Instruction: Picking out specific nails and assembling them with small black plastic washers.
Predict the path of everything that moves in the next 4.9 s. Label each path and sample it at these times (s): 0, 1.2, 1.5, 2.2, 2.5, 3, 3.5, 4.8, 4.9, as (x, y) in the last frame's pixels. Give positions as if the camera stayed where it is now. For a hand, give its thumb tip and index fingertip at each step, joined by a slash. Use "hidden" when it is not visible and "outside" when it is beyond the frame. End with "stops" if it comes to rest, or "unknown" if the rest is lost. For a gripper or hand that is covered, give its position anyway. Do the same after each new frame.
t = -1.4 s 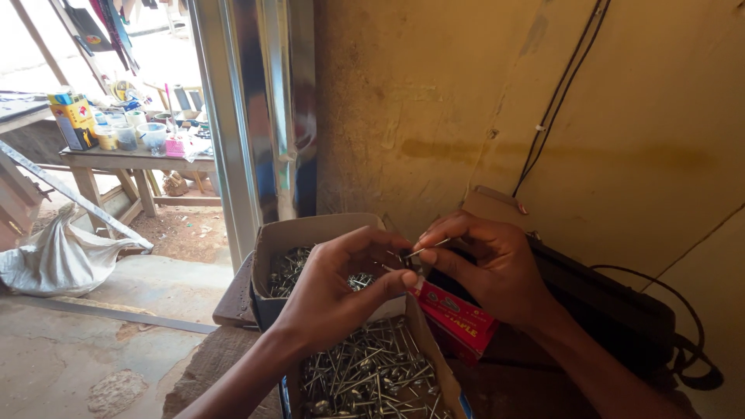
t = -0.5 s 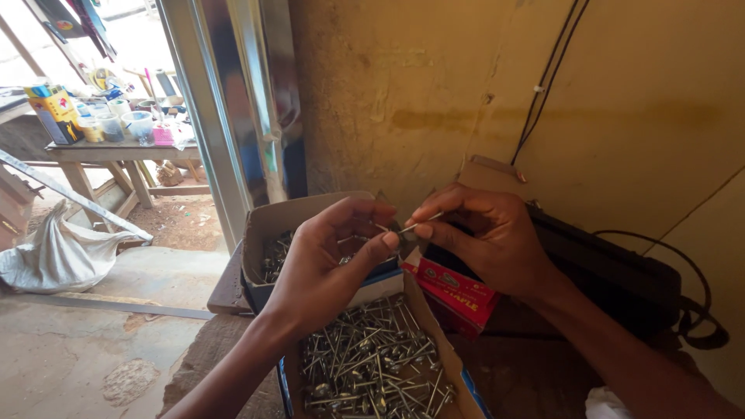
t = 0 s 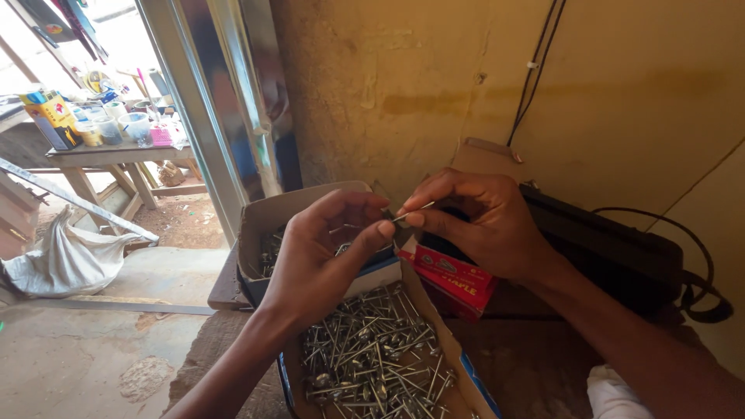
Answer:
left hand: (386, 231)/(385, 206) (386, 240)/(384, 216) (365, 217)/(378, 207) (392, 250)/(386, 206) stops

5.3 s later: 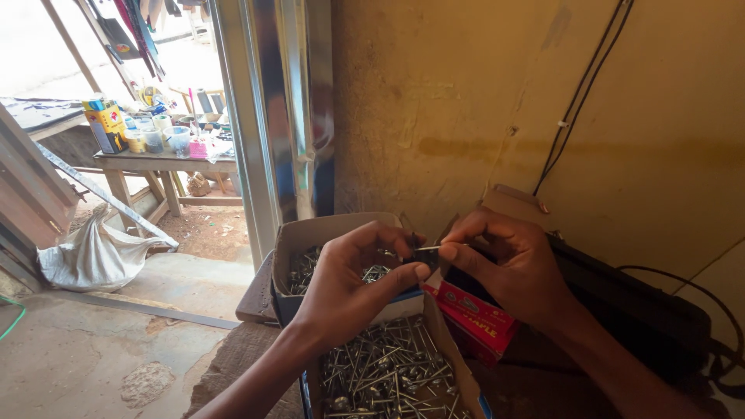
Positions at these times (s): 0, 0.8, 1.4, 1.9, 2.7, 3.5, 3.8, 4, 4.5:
silver nail: (431, 248) (427, 245) (423, 243) (422, 248) (420, 254) (417, 242) (418, 243) (419, 246) (402, 230)
small black plastic washer piece: (425, 257) (418, 252) (411, 253) (415, 256) (421, 255) (423, 256) (423, 255) (427, 255) (447, 222)
left hand: (422, 274)/(408, 262) (418, 269)/(408, 242) (413, 267)/(407, 245) (416, 269)/(406, 245) (419, 274)/(410, 254) (415, 270)/(399, 262) (416, 270)/(402, 262) (415, 266)/(400, 262) (393, 240)/(389, 239)
right hand: (451, 255)/(452, 250) (451, 249)/(439, 235) (449, 249)/(441, 238) (446, 256)/(435, 242) (443, 258)/(435, 243) (445, 265)/(433, 224) (446, 268)/(436, 249) (447, 266)/(442, 254) (463, 231)/(457, 227)

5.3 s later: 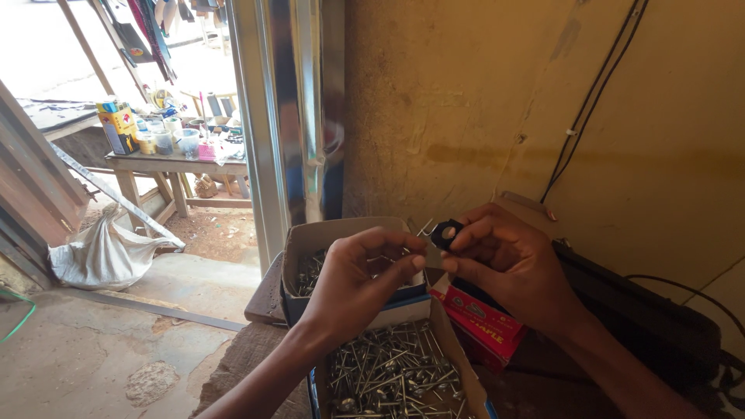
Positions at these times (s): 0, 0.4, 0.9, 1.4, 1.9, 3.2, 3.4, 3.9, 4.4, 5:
small black plastic washer piece: (446, 234) (438, 240) (437, 240) (438, 248) (440, 252) (441, 258) (440, 256) (434, 257) stops
left hand: (419, 264)/(421, 248) (422, 267)/(424, 250) (420, 266)/(425, 251) (420, 267)/(423, 255) (411, 258)/(419, 244) (429, 277)/(429, 249) (423, 269)/(425, 249) (414, 264)/(421, 249) (412, 258)/(420, 245) (421, 268)/(420, 243)
right hand: (456, 266)/(459, 249) (457, 264)/(446, 253) (456, 264)/(448, 253) (456, 267)/(461, 253) (451, 266)/(449, 251) (450, 273)/(448, 265) (449, 274)/(449, 263) (445, 282)/(446, 268) (446, 282)/(442, 265) (450, 278)/(449, 266)

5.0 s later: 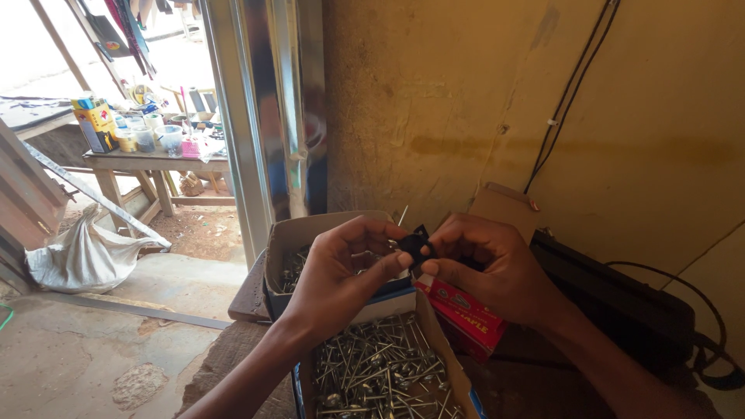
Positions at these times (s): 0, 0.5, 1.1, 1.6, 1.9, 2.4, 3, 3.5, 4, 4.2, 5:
small black plastic washer piece: (414, 248) (415, 246) (416, 243) (414, 244) (415, 241) (429, 242) (434, 234) (446, 218) (441, 225) stops
left hand: (404, 261)/(404, 236) (396, 252)/(402, 236) (387, 236)/(395, 233) (390, 240)/(400, 236) (388, 238)/(398, 234) (387, 238)/(398, 234) (388, 237)/(396, 229) (388, 235)/(395, 229) stops
right hand: (434, 270)/(433, 258) (434, 267)/(431, 256) (435, 266)/(432, 254) (434, 267)/(432, 253) (435, 265)/(433, 253) (440, 253)/(435, 243) (446, 241)/(442, 235) (456, 226)/(453, 219) (449, 236)/(446, 233) stops

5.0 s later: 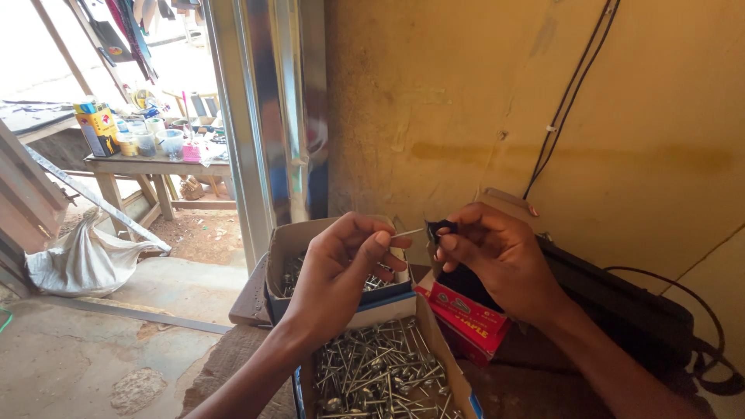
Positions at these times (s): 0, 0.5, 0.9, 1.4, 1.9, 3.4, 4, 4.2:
silver nail: (405, 234) (406, 231) (411, 235) (408, 233) (414, 237) (416, 243) stops
left hand: (383, 236)/(392, 236) (385, 239)/(391, 237) (388, 245)/(395, 240) (388, 241)/(393, 239) (393, 247)/(398, 242) (398, 253)/(408, 249) (395, 250)/(407, 247) (393, 247)/(405, 248)

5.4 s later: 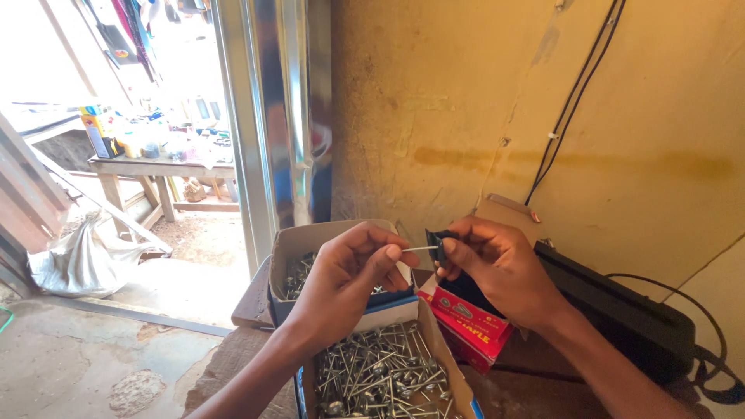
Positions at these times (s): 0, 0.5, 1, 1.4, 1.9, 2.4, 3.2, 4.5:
silver nail: (418, 249) (417, 247) (418, 247) (412, 245) (416, 250) (419, 245) (426, 253) (435, 269)
small black plastic washer piece: (439, 244) (439, 245) (437, 245) (439, 242) (439, 242) (437, 242) (437, 242) (423, 266)
left hand: (393, 251)/(402, 250) (393, 249)/(401, 247) (395, 250)/(403, 251) (402, 261)/(403, 251) (404, 264)/(407, 251) (396, 255)/(405, 251) (402, 264)/(408, 259) (409, 273)/(404, 270)
right hand: (449, 248)/(443, 250) (448, 247)/(443, 249) (448, 249)/(442, 250) (450, 244)/(443, 249) (450, 242)/(441, 246) (450, 243)/(442, 247) (454, 241)/(440, 250) (430, 277)/(429, 267)

